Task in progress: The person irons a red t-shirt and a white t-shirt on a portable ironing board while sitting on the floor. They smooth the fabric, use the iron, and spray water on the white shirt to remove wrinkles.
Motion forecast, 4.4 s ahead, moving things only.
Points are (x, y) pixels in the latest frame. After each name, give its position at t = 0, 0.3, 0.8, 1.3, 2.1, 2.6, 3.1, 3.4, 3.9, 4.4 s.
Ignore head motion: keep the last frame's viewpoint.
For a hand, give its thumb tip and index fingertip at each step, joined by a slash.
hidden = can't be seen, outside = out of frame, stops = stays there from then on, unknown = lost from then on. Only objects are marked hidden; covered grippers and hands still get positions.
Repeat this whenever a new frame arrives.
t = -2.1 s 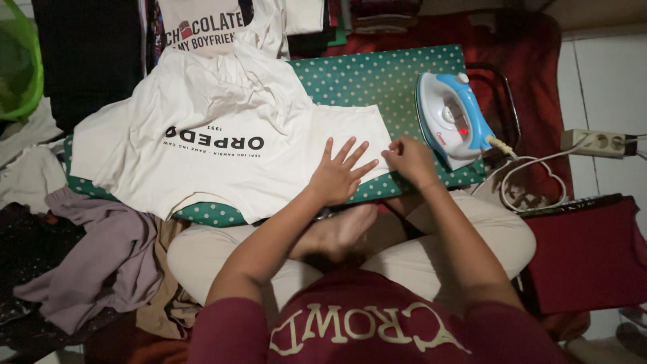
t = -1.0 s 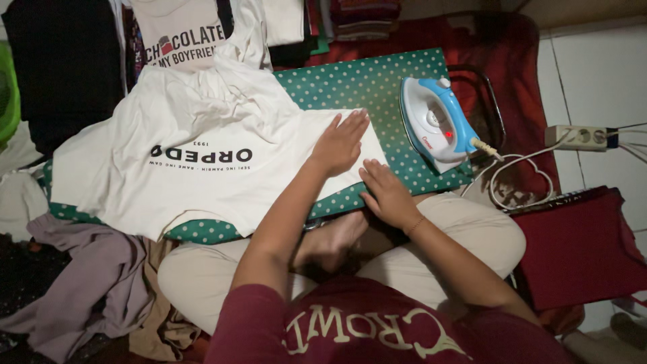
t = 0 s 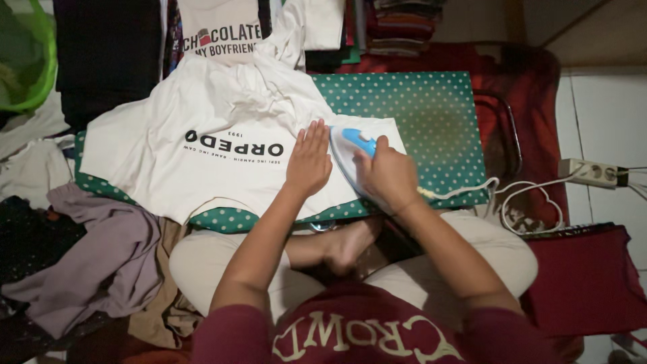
white ORPEDO t-shirt: (238, 113) (238, 113) (238, 113) (238, 113) (235, 120) (238, 119) (235, 122) (237, 121) (231, 126) (234, 128)
blue and white iron: (364, 164) (393, 158) (391, 155) (369, 149) (365, 186) (352, 198) (351, 199) (407, 170) (365, 153) (366, 162)
left hand: (328, 158)/(324, 128) (325, 156)/(320, 127) (326, 157)/(321, 128) (322, 155)/(316, 126) (311, 222)/(309, 221) (311, 221)/(308, 221) (309, 222)/(307, 223) (311, 224)/(309, 224) (317, 217)/(312, 214) (317, 208)/(313, 206)
right hand: (361, 152)/(384, 147) (390, 141)/(414, 137) (385, 144)/(410, 142) (363, 140)/(386, 132) (363, 186)/(382, 172) (349, 198)/(367, 181) (346, 190)/(369, 182) (395, 158)/(423, 154) (353, 146)/(378, 137) (359, 157)/(387, 148)

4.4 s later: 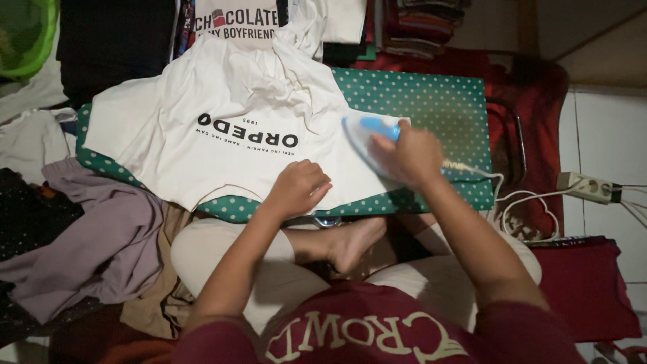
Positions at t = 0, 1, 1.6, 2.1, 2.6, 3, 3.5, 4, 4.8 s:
white ORPEDO t-shirt: (253, 101) (253, 101) (253, 101) (253, 97) (253, 93) (256, 97) (247, 95) (251, 120) (267, 109)
blue and white iron: (380, 148) (417, 168) (401, 169) (384, 160) (376, 192) (428, 140) (470, 139) (478, 140) (478, 140)
left hand: (328, 188)/(325, 186) (332, 201)/(328, 195) (328, 206)/(325, 198) (316, 206)/(313, 204) (316, 205)/(313, 204) (318, 206)/(316, 202) (310, 194)/(311, 187) (275, 193)/(273, 186) (338, 68)/(342, 61)
right hand: (374, 142)/(401, 136) (411, 157)/(434, 154) (396, 160)/(419, 151) (379, 153)/(402, 143) (367, 200)/(394, 183) (419, 120)/(444, 126) (441, 137)/(470, 113) (383, 202)/(375, 193) (415, 144)/(428, 128)

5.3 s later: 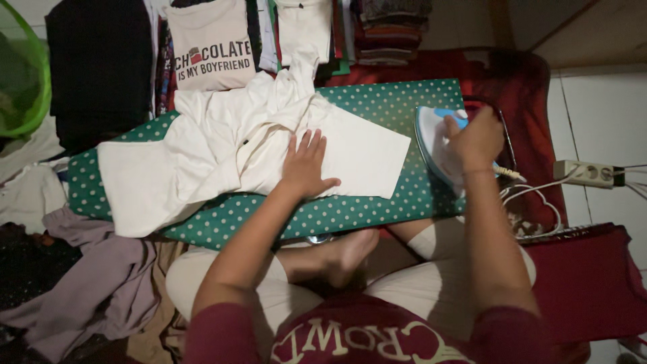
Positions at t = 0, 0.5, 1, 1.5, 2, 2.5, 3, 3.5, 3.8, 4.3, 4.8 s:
blue and white iron: (450, 147) (373, 161) (372, 156) (358, 154) (362, 173) (402, 174) (373, 142) (409, 156) (370, 148) (359, 186) (359, 153)
left hand: (338, 183)/(322, 135) (339, 185)/(314, 135) (340, 186)/(312, 136) (321, 164)/(314, 140) (316, 161)/(311, 137) (321, 169)/(327, 141) (322, 170)/(325, 143) (317, 169)/(320, 142) (316, 168)/(319, 142) (312, 165)/(317, 138) (315, 162)/(319, 137)
right hand: (448, 118)/(472, 116) (364, 143)/(386, 139) (363, 128)/(382, 134) (352, 123)/(369, 128) (355, 143)/(374, 147) (399, 148)/(416, 149) (368, 110)/(381, 113) (404, 132)/(417, 129) (361, 119)/(377, 126) (352, 160)/(373, 165) (354, 119)/(373, 126)

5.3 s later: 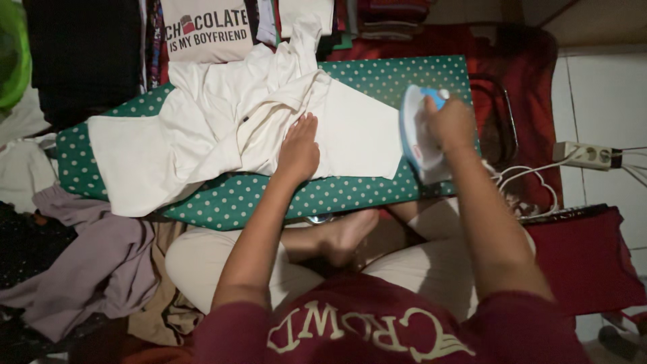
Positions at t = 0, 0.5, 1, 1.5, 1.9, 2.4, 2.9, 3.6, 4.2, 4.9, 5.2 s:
white ORPEDO t-shirt: (245, 119) (245, 119) (245, 119) (249, 130) (264, 118) (404, 72) (395, 63) (308, 131) (299, 138) (304, 134) (307, 142)
blue and white iron: (428, 133) (506, 144) (499, 139) (502, 127) stops
left hand: (313, 145)/(312, 118) (328, 142)/(330, 119) (329, 142)/(332, 120) (227, 183)/(206, 147) (171, 171)/(172, 158) (266, 4)/outside outside (188, 181)/(160, 178) (200, 214)/(167, 208) (305, 221)/(306, 216) (294, 241)/(299, 236)
right hand: (428, 100)/(446, 107) (510, 109)/(526, 123) (505, 110)/(520, 121) (374, 95)/(381, 80) (352, 90)/(349, 85) (536, 82)/(536, 77) (542, 147)/(533, 139) (414, 133)/(419, 127) (469, 148)/(471, 144) (483, 165)/(486, 163) (485, 192)/(482, 191)

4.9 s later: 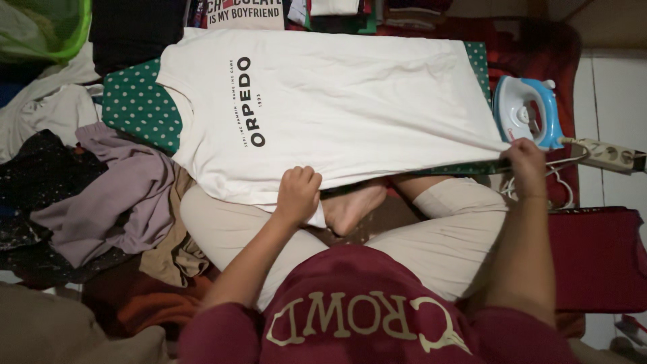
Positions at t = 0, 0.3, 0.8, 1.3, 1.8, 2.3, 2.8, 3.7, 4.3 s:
white ORPEDO t-shirt: (323, 109) (326, 115) (320, 120) (319, 130) (325, 122) (326, 117) (326, 121) (315, 111) (321, 111)
left hand: (316, 189)/(317, 184) (303, 205)/(308, 201) (284, 122)/(276, 104) (241, 80)/(228, 62) (199, 19)/(188, 21) (190, 8)/(186, 12) (195, 26)/(170, 6) (292, 2)/(290, 4) (291, 1)/(285, 6)
right hand: (506, 152)/(509, 151) (505, 180)/(502, 178) (448, 112)/(461, 121) (475, 81)/(480, 90) (482, 31)/(488, 40) (479, 30)/(480, 38) (473, 57)/(486, 55) (343, 76)/(342, 46) (357, 54)/(363, 26)

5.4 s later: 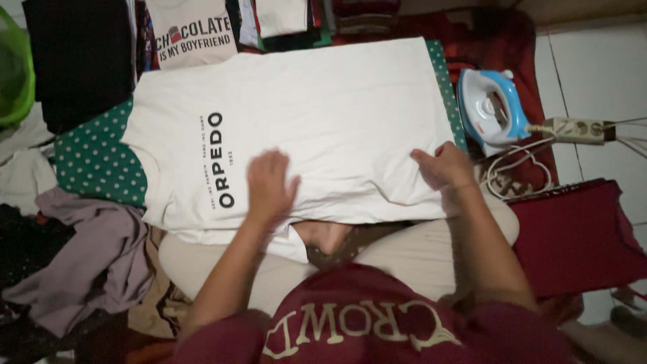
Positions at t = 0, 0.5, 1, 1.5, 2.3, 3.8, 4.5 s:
white ORPEDO t-shirt: (298, 144) (307, 149) (307, 151) (305, 149) (301, 165) (288, 154) (299, 164)
left hand: (302, 183)/(291, 161) (308, 227)/(310, 215) (289, 246)/(294, 234) (195, 231)/(181, 240) (167, 217)/(154, 209) (131, 91)/(120, 96) (179, 110)/(166, 92)
right hand: (417, 155)/(436, 163) (441, 184)/(448, 185) (470, 186)/(485, 177) (367, 192)/(375, 182) (274, 304)/(269, 293) (420, 72)/(429, 75) (442, 76)/(446, 66)

